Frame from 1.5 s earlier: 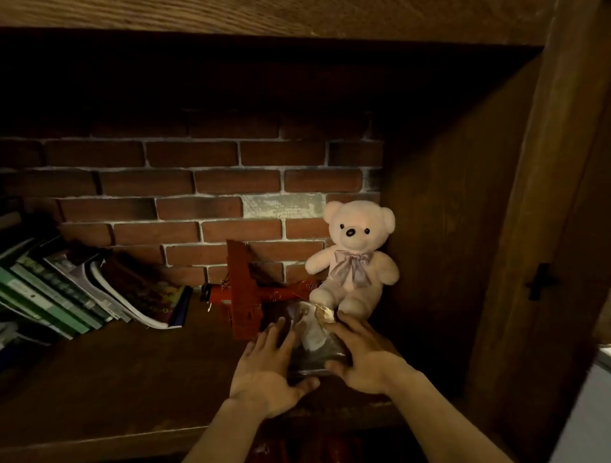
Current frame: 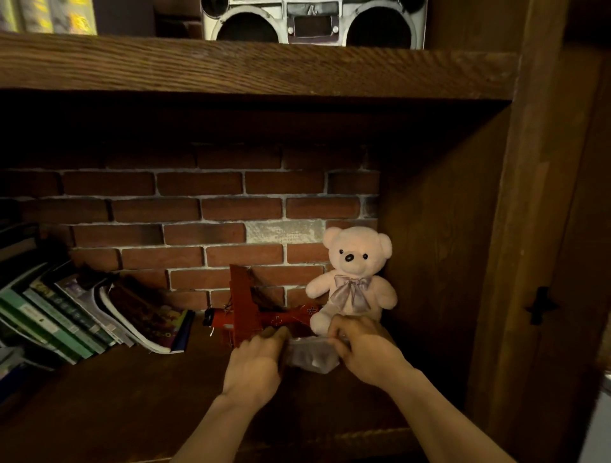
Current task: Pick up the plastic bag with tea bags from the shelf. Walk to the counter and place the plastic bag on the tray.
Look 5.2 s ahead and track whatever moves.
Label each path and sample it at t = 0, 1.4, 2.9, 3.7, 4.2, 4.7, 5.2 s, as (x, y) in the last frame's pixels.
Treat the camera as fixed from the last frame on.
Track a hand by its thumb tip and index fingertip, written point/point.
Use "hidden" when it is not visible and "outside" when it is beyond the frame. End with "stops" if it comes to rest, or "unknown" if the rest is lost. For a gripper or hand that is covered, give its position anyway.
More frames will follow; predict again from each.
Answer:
clear plastic zip bag: (311, 353) (274, 368) outside hidden hidden hidden hidden
bunch of white and orange tea bags: hidden (267, 393) outside hidden hidden hidden hidden
left hand: (281, 356)/(293, 336) (244, 327)/(252, 321) outside unknown
right hand: (331, 338)/(332, 339) (311, 319)/(303, 318) outside unknown

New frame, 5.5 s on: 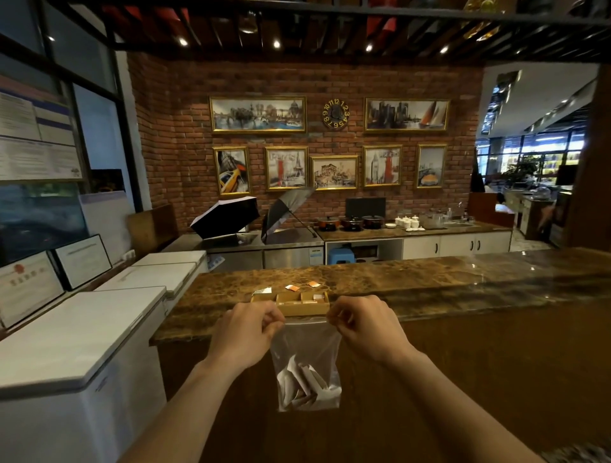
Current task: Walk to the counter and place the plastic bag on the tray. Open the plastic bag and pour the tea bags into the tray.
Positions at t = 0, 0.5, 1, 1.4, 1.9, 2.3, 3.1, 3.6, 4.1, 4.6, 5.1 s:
clear plastic zip bag: (307, 366) (297, 331) (289, 281) (295, 280) (304, 264) (302, 265) (294, 262) (294, 265) (293, 253) (302, 245) (308, 262)
bunch of white and orange tea bags: (306, 385) (300, 353) (294, 300) (299, 305) (303, 286) (300, 290) (294, 282) (295, 284) (285, 274) (310, 266) (320, 277)
left hand: (281, 324)/(285, 318) (279, 301)/(282, 298) (277, 270)/(277, 270) (283, 266)/(285, 265) (295, 257)/(299, 255) (297, 254)/(300, 254) (292, 251)/(295, 253) (278, 248)/(273, 253) (286, 238)/(288, 239) (283, 236)/(286, 238) (287, 245)/(287, 249)
right hand: (332, 321)/(326, 316) (317, 297)/(311, 294) (301, 265)/(298, 265) (307, 263)/(303, 262) (314, 252)/(309, 252) (308, 248)/(310, 245) (299, 250)/(297, 253) (307, 248)/(305, 253) (310, 261)/(308, 264) (313, 256)/(308, 259) (324, 262)/(322, 261)

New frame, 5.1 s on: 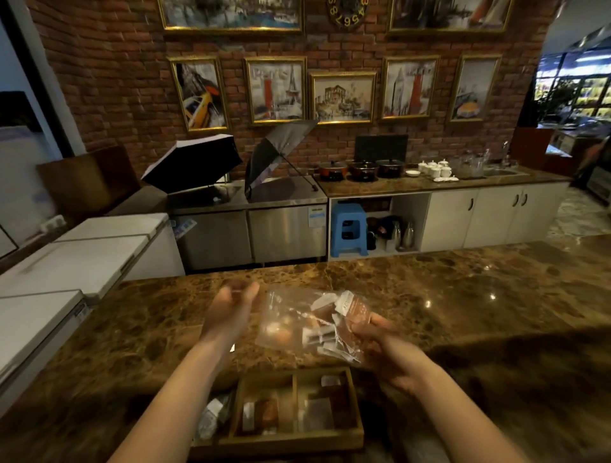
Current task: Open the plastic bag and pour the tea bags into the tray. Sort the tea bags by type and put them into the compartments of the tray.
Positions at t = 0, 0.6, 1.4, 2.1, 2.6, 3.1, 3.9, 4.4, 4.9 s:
clear plastic zip bag: (310, 325) (335, 373) (301, 347) (262, 369) (306, 351) (332, 349) (371, 303) (448, 327) (468, 363)
bunch of white and orange tea bags: (334, 327) (338, 336) (303, 306) (288, 400) (296, 403) stops
left hand: (254, 280)/(256, 286) (339, 348)/(343, 314) (299, 318)/(295, 305) (262, 334)/(257, 325) (298, 311)/(293, 305) (315, 318)/(312, 303) (336, 318)/(316, 289) (396, 306)/(381, 296) (432, 361)/(428, 344)
right hand: (352, 330)/(344, 318) (351, 346)/(338, 318) (315, 315)/(308, 290) (285, 325)/(276, 324) (305, 297)/(308, 300) (333, 299)/(331, 300) (414, 265)/(412, 268) (486, 305)/(507, 290) (484, 369)/(491, 331)

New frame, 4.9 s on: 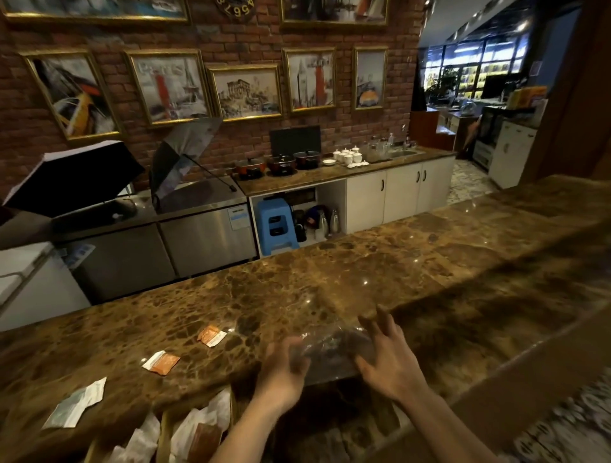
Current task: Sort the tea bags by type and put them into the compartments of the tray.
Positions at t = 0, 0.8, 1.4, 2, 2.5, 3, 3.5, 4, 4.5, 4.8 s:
clear plastic zip bag: (332, 351) (331, 385) (358, 373) stops
bunch of white and orange tea bags: (177, 435) (177, 435) (177, 435) (177, 435) (162, 445) (167, 443) (161, 441) (151, 459) (196, 439) (196, 439)
white tea bag packet: hidden hidden (209, 410) (210, 388) (173, 435) (168, 445) hidden hidden hidden hidden
left hand: (306, 356)/(304, 339) (263, 384)/(263, 350) outside/(127, 439) (104, 432)/(108, 430) (121, 458)/(127, 438) (120, 454)/(124, 439) outside/(125, 453) (84, 446)/(105, 421) (118, 460)/(130, 451) (118, 414)/(123, 411)
right hand: (351, 352)/(358, 312) (318, 370)/(314, 349) (211, 405)/(215, 398) (222, 374)/(221, 368) (179, 436)/(179, 427) (173, 417)/(168, 411) (134, 438)/(144, 413) (118, 457)/(111, 445) (177, 394)/(172, 380) (191, 377)/(192, 363)

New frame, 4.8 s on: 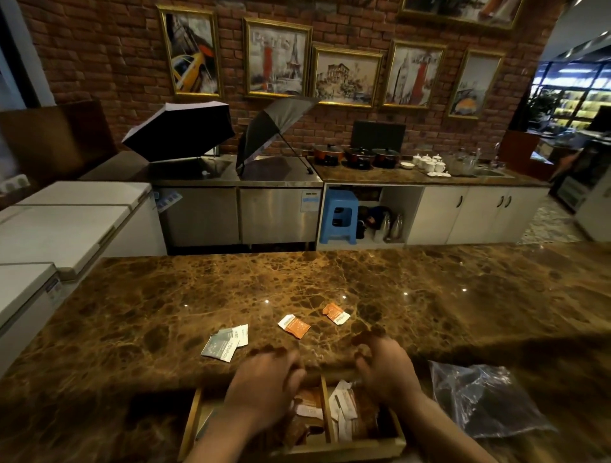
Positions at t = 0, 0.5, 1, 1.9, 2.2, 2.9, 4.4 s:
orange tea bag with white end: (294, 326) (297, 326) (297, 339) (303, 363) hidden hidden hidden
orange tea bag with white end: (335, 313) (336, 313) (335, 322) (343, 369) (347, 391) hidden hidden
gray-green tea bag with white end: (220, 347) (220, 347) (220, 347) (220, 347) (220, 347) (220, 347) (176, 363)
gray-green tea bag with white end: (238, 335) (238, 335) (238, 335) (238, 335) (238, 335) (238, 335) (233, 349)
left hand: (305, 367)/(302, 364) (305, 334)/(300, 313) (301, 335)/(293, 329) (303, 363)/(299, 356) (304, 412)/(297, 390) (304, 418)/(302, 396) (182, 364)/(175, 347)
right hand: (354, 351)/(351, 337) (346, 325)/(338, 308) (343, 327)/(341, 325) (356, 367)/(348, 346) (354, 420)/(345, 385) (327, 395)/(324, 376) (235, 344)/(232, 322)

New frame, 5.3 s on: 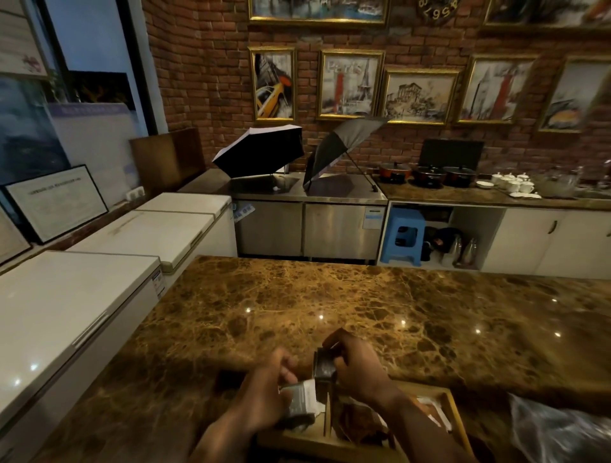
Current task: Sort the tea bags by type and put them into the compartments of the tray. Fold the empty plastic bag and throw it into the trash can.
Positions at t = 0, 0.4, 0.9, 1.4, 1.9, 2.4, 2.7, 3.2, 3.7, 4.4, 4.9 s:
clear plastic zip bag: (563, 434) (563, 434) (563, 434) (563, 434) (563, 434) (587, 454) (569, 451) (567, 447) (578, 363) outside outside
gray-green tea bag with white end: (301, 399) (294, 414) hidden hidden hidden hidden hidden hidden hidden hidden hidden
gray-green tea bag with white end: (325, 365) (304, 399) hidden hidden hidden hidden hidden hidden hidden hidden hidden
left hand: (290, 391)/(297, 370) (291, 391)/(296, 368) (309, 375)/(295, 340) (398, 362)/(369, 311) (562, 392)/(513, 325) outside/(576, 393) outside/(575, 417) outside/(568, 414) (595, 387)/(603, 335) outside outside
right hand: (339, 356)/(324, 346) (320, 382)/(307, 366) (335, 381)/(346, 349) (433, 370)/(447, 326) outside outside outside outside outside outside outside

